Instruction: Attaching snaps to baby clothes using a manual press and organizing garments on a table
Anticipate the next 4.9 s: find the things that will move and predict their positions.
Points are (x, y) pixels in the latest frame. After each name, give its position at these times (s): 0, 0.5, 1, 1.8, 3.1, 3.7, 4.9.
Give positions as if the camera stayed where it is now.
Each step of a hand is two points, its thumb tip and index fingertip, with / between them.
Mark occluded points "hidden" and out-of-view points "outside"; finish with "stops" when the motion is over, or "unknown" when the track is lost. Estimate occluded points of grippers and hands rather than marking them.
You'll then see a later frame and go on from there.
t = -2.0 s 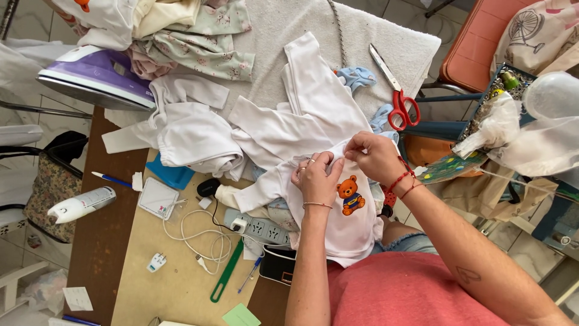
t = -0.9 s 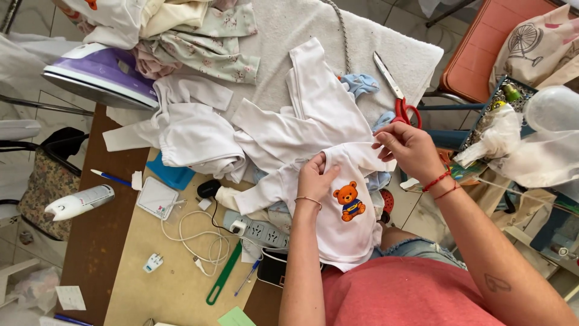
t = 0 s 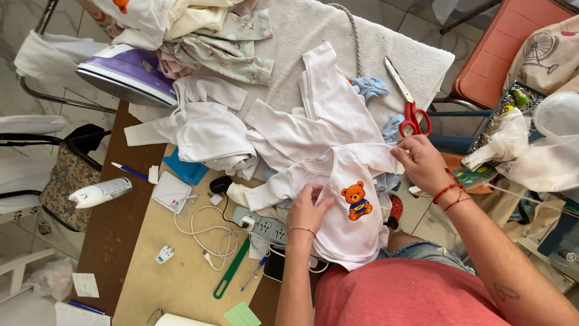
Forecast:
white baby shirt with teddy bear print: (344, 201) (333, 191) (333, 191) (333, 191) (333, 191) (333, 191) (343, 201)
large clear plastic bag of snap parts: (546, 166) (546, 166) (546, 166) outside (533, 149) (558, 149) (561, 150)
left hand: (333, 200)/(323, 188) (367, 195)/(363, 192) (387, 218)/(387, 220) outside outside outside (308, 176)/(310, 174)
right hand: (396, 145)/(399, 150) (366, 188)/(365, 191) (392, 225)/(385, 218) (483, 259)/(479, 269) (483, 277)/(473, 266) (480, 279)/(470, 271) (381, 247)/(373, 240)

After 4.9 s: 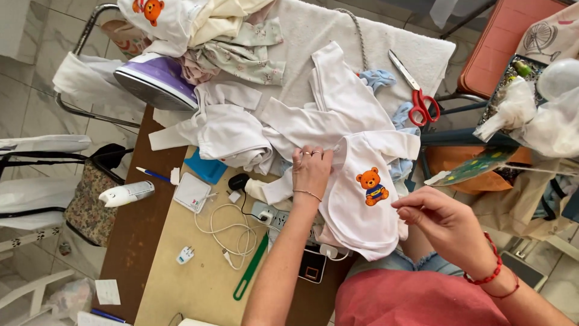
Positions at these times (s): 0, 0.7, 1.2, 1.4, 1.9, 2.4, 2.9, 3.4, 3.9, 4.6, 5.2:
white baby shirt with teddy bear print: (360, 192) (472, 244) (464, 264) (465, 264) (467, 257) (474, 263) stops
left hand: (326, 164)/(327, 161) outside outside outside outside outside outside outside outside outside outside
right hand: (404, 212)/(395, 206) (546, 324)/outside outside outside outside outside outside outside outside outside outside

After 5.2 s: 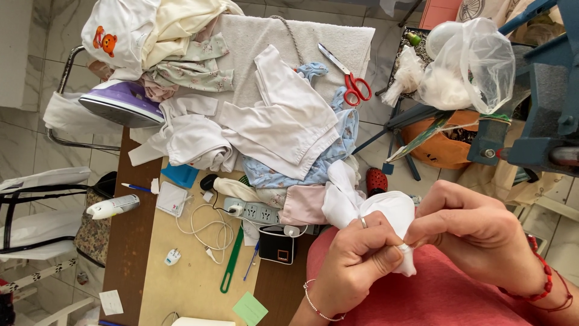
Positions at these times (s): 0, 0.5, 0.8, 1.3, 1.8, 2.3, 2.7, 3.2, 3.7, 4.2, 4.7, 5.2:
left hand: (405, 249)/(409, 267) (402, 251)/(405, 273) (400, 248)/(401, 270) (400, 246)/(399, 267) (398, 245)/(399, 266) (403, 253)/(403, 273) (406, 254)/(402, 274) (410, 260)/(407, 284) (411, 261)/(406, 283) (411, 258)/(406, 282) (414, 259)/(409, 282) (413, 256)/(410, 280)
right hand: (416, 229)/(407, 241) (414, 228)/(406, 243) (424, 225)/(409, 241) (433, 228)/(408, 235) (433, 229)/(407, 237) (430, 231)/(409, 244) (438, 235)/(412, 242) (429, 233)/(416, 255) (426, 237)/(419, 255) (430, 235)/(417, 253) (426, 238)/(417, 252) (424, 238)/(418, 253)

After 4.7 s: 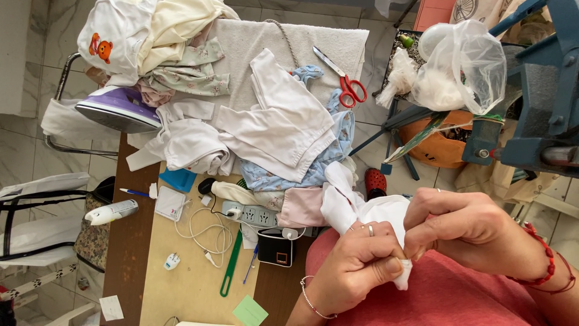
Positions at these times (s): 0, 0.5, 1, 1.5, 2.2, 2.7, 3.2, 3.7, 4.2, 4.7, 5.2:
left hand: (406, 263)/(402, 286) (405, 260)/(403, 283) (403, 255)/(402, 280) (397, 248)/(397, 271) (396, 251)/(399, 265) stops
right hand: (416, 241)/(408, 256) (415, 242)/(410, 256) (416, 231)/(407, 241) (417, 248)/(405, 235) (414, 257)/(404, 245) (411, 254)/(400, 247) stops

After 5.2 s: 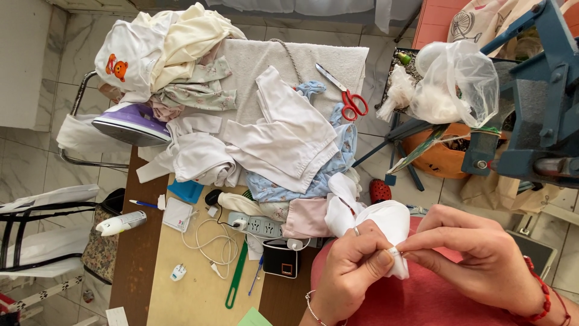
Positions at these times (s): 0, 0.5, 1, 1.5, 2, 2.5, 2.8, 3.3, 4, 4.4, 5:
left hand: (394, 253)/(397, 267) (393, 252)/(397, 267) (394, 251)/(397, 265) (393, 249)/(398, 265) (393, 250)/(396, 264) (395, 248)/(396, 258) (395, 246)/(391, 257) (391, 249)/(391, 262) (384, 249)/(387, 259) (387, 252)/(386, 261) (394, 248)/(394, 252)
right hand: (408, 257)/(397, 249) (409, 257)/(396, 247) (407, 256)/(396, 246) (406, 254)/(397, 245) (405, 254)/(396, 245) (413, 247)/(399, 233) (406, 231)/(402, 223) (414, 236)/(404, 226) (408, 258)/(400, 246) (409, 258)/(402, 248) (406, 249)/(408, 234)

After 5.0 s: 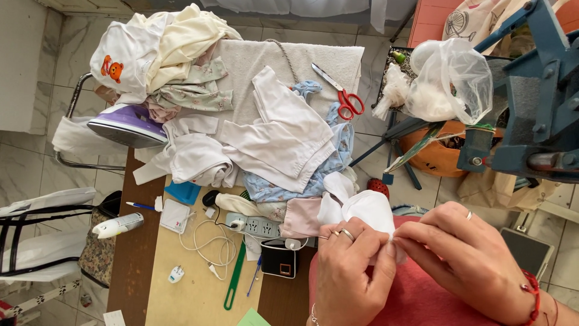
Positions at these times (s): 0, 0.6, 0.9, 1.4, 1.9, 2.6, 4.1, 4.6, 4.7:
left hand: (388, 243)/(389, 247) (390, 241)/(391, 250) (388, 244)/(388, 254) (392, 241)/(390, 252) (390, 245)/(390, 255) (396, 249)/(391, 258) (386, 244)/(386, 254) (387, 250)/(387, 259) (387, 250)/(389, 259)
right hand: (400, 245)/(402, 229) (402, 241)/(403, 227) (412, 234)/(409, 221) (409, 242)/(399, 233) (407, 241)/(403, 240) (414, 238)/(403, 231) (403, 253)/(405, 249) (405, 256)/(407, 256) (406, 257)/(407, 257)

